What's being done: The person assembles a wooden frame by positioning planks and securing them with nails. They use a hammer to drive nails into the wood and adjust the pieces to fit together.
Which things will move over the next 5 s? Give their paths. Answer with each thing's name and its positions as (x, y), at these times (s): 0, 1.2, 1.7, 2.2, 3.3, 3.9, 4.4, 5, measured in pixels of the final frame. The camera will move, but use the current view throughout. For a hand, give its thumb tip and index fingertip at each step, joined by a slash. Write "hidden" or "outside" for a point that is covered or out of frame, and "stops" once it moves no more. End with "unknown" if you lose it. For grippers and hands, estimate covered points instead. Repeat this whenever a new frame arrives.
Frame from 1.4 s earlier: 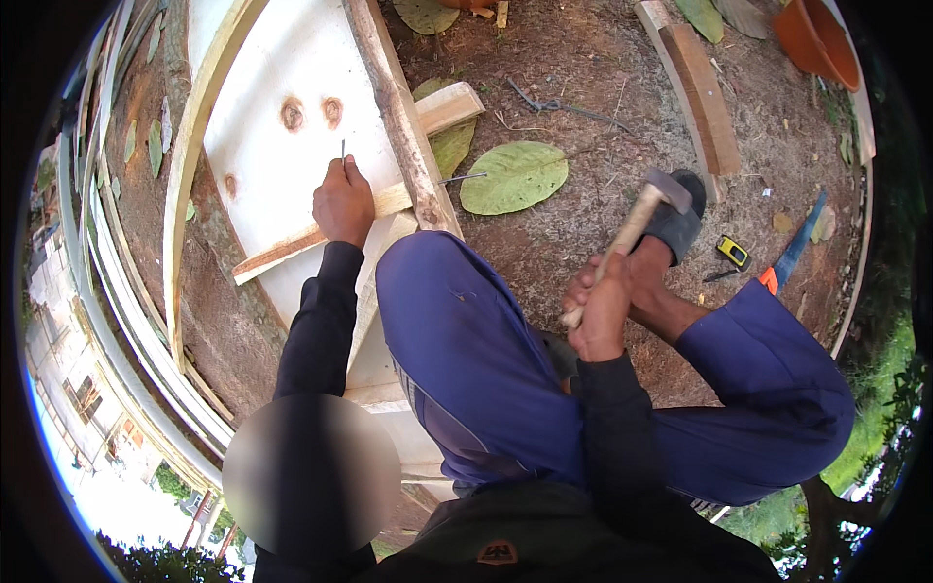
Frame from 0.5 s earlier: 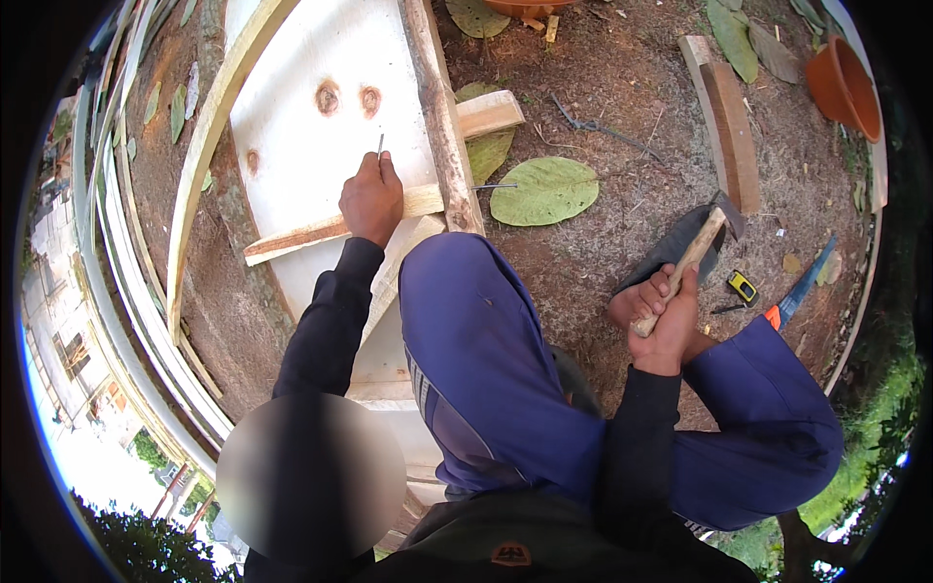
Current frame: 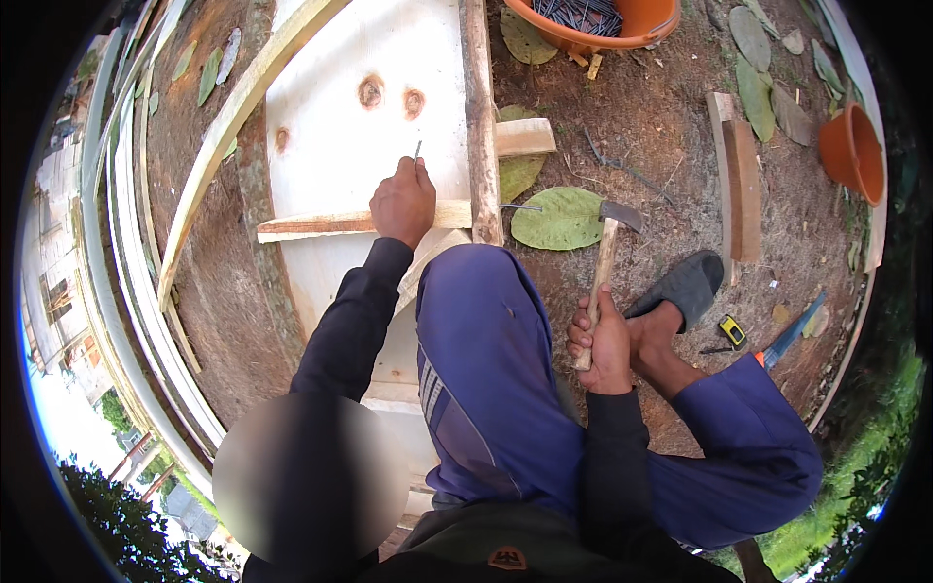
wooden-handled hatchet hammer: (605, 262) (611, 228) stops
straight steel nail: (417, 150) (439, 137) (426, 148) (419, 150) (433, 147) (439, 155) (434, 156) (432, 135)
left hand: (420, 164)/(414, 177) (439, 159)/(436, 164) (428, 162)/(423, 174) (422, 163)/(417, 177) (435, 160)/(428, 172) (439, 169)/(432, 179) (434, 170)/(427, 181) (434, 147)/(433, 156)
right hand: (607, 284)/(583, 302) (619, 253)/(640, 232) (549, 201)/(535, 209) (542, 197)/(528, 209) (551, 198)/(536, 219) (554, 198)/(544, 221) (545, 198)/(537, 224) (651, 223)/(669, 208)

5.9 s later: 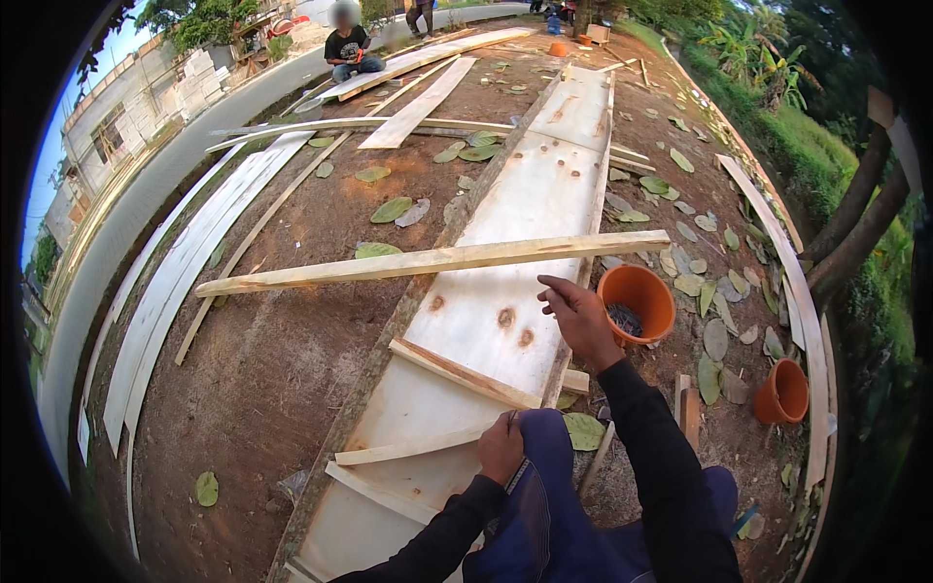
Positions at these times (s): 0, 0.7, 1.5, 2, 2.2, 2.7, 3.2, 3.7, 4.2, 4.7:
straight steel nail: (510, 424) hidden hidden (485, 503) (483, 493) (480, 471) (477, 448) (532, 426) (518, 429) hidden
left hand: (517, 417)/(514, 413) (547, 479)/(521, 482) (504, 518)/(485, 536) (497, 505)/(485, 525) (495, 490)/(482, 507) (501, 483)/(493, 489) (483, 458)/(490, 460) (540, 428)/(544, 432) (524, 426)/(539, 421) (526, 431)/(533, 410)
right hand: (549, 295)/(541, 280) (587, 339)/(580, 379) (656, 433)/(665, 425) (673, 434)/(680, 420) (673, 429)/(677, 419) (670, 428)/(677, 423) (655, 436)/(662, 429) (590, 431)/(587, 431) (552, 406)/(543, 411) (530, 459)/(526, 449)

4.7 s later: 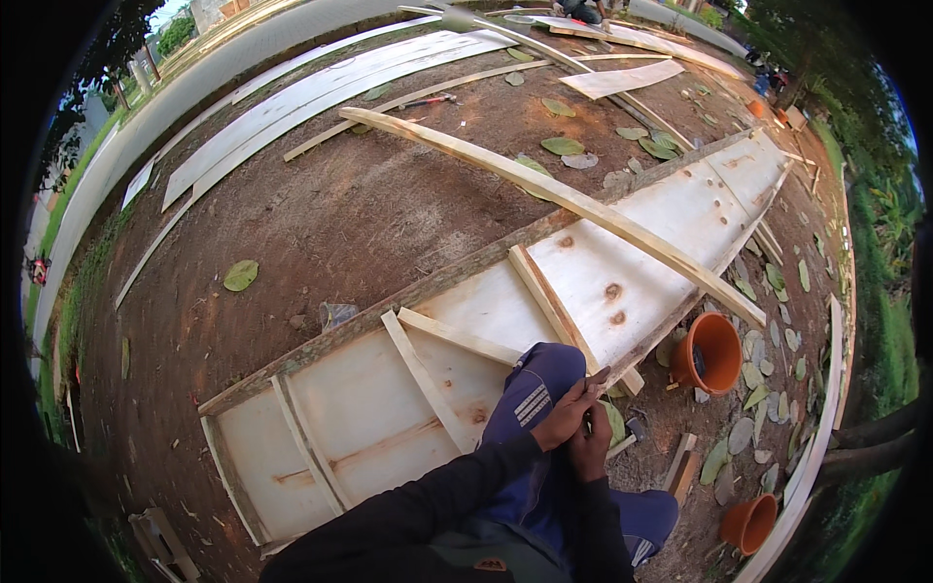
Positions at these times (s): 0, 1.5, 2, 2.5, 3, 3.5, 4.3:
red-handled claw hammer: (432, 99) (432, 99) (432, 99) (436, 108) (626, 301) (676, 559) hidden
straight steel nail: hidden hidden hidden hidden (526, 339) (574, 391) hidden
left hand: (593, 386)/(606, 374) (437, 185)/(426, 191) (395, 115)/(391, 106) (420, 116)/(409, 120) (532, 339)/(519, 325) (581, 391)/(565, 390) (541, 451)/(535, 447)
right hand: (577, 412)/(579, 402) (587, 409)/(586, 424) (348, 387)/(353, 398) (395, 270)/(390, 280) (574, 344)/(555, 351) (613, 582)/outside outside

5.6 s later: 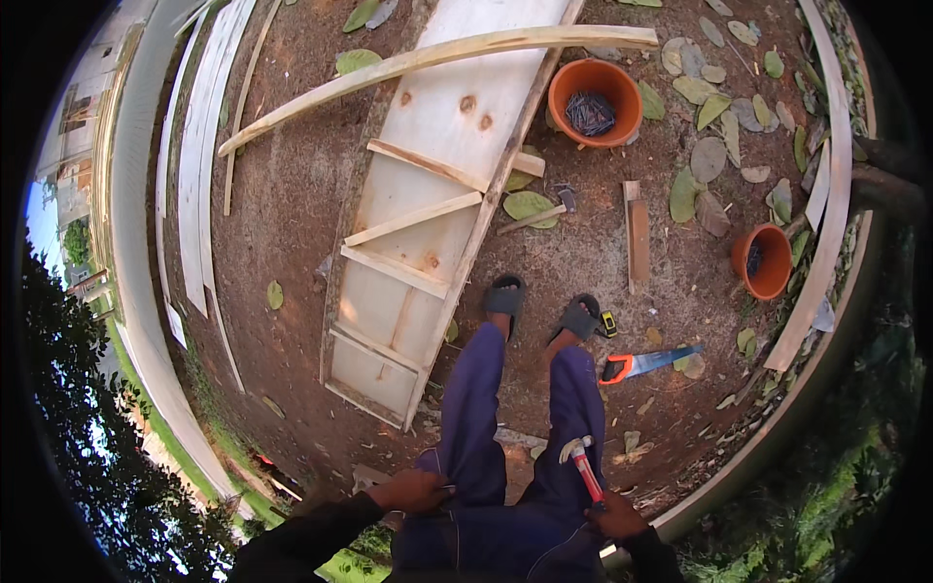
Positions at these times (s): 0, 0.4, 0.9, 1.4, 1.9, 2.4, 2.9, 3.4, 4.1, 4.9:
wooden-handled hatchet hammer: (539, 217) (539, 217) (539, 217) (539, 217) (539, 217) (539, 217) (539, 217) (533, 224) (523, 234) (475, 236)
red-handled claw hammer: (588, 475) (573, 309) (526, 229) (533, 214) (531, 209) (520, 213) (535, 205) (550, 181) (532, 206) (531, 205)
straight steel nail: hidden hidden (455, 158) (456, 157) (456, 155) (452, 159) hidden hidden (528, 262) (528, 262)
left hand: (454, 499)/(443, 498) (435, 234)/(433, 250) (455, 155)/(456, 153) (455, 153)/(455, 152) (456, 153)/(455, 152) (454, 154)/(453, 152) (535, 259)/(530, 247) (538, 222)/(531, 211) (513, 250)/(505, 251) (459, 269)/(451, 267)
right hand: (576, 519)/(586, 510) (580, 346)/(586, 331) (542, 236)/(542, 233) (543, 224)/(549, 216) (542, 221)/(547, 211) (528, 228)/(541, 229) (541, 215)/(550, 219) (559, 199)/(568, 207) (541, 213)/(556, 223) (539, 213)/(557, 214)

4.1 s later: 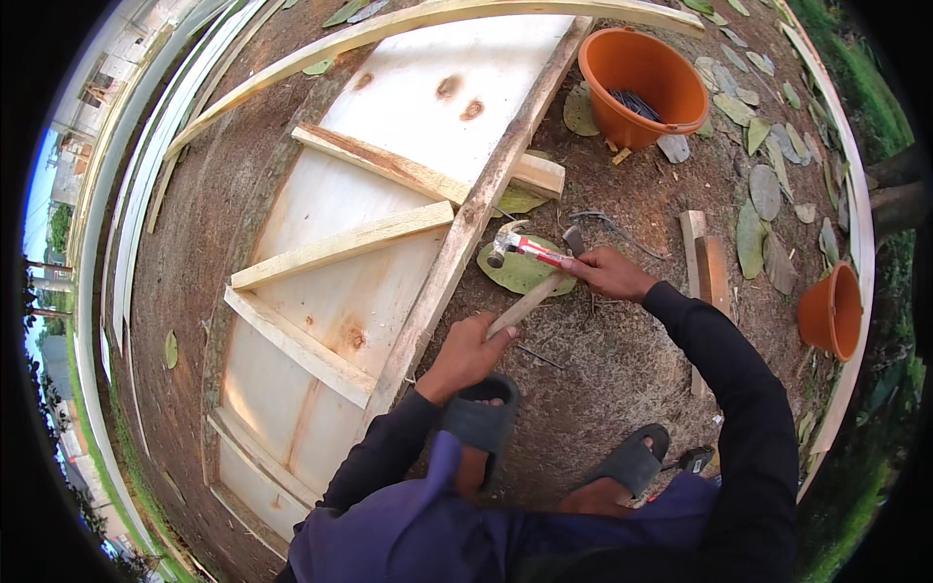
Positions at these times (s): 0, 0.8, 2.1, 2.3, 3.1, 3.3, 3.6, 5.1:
wooden-handled hatchet hammer: (536, 294) (441, 288) (439, 289) (444, 286) (450, 297) (447, 302) (449, 294) (443, 291)
red-handled claw hammer: (544, 254) (540, 254) (537, 265) (540, 265) (534, 277) (533, 277) (533, 278) (547, 288)
left hand: (513, 330)/(497, 336) (405, 361)/(390, 355) (413, 390)/(404, 353) (415, 383)/(391, 361) (412, 374)/(390, 355) (414, 372)/(394, 353) (413, 374)/(394, 358) (541, 255)/(539, 275)
right hand: (563, 262)/(583, 286) (557, 265)/(582, 273) (565, 293)/(580, 296) (565, 291)/(595, 300) (551, 300)/(586, 313) (551, 300)/(587, 317) (551, 301)/(586, 314) (675, 193)/(649, 229)

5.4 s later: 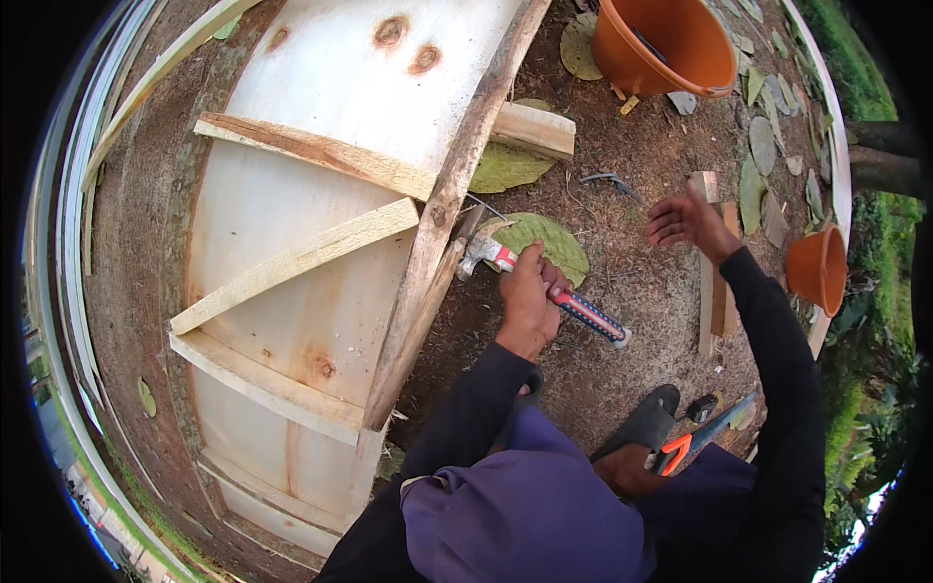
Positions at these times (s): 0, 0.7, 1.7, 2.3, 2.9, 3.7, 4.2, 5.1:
red-handled claw hammer: (542, 286) (528, 289) (526, 294) (521, 303) (540, 302) (605, 296) (617, 295) (613, 297)
bent steel nail: (488, 207) (488, 207) (488, 207) (488, 207) (488, 207) (525, 262) (581, 264) (594, 247)
long plywood panel with wooden frame: (379, 32) (396, 20) (390, 28) stops
left hand: (536, 241)/(534, 267) (532, 250)/(528, 274) (524, 256)/(517, 279) (525, 260)/(517, 279) (526, 262)/(537, 281) (495, 243)/(510, 240) (556, 252)/(561, 247) (587, 250)/(587, 247)
right hand: (667, 197)/(631, 235) (597, 277)/(569, 286) (609, 276)/(586, 291) (618, 252)/(603, 272) (567, 339)/(578, 345) (637, 336)/(650, 321) stops

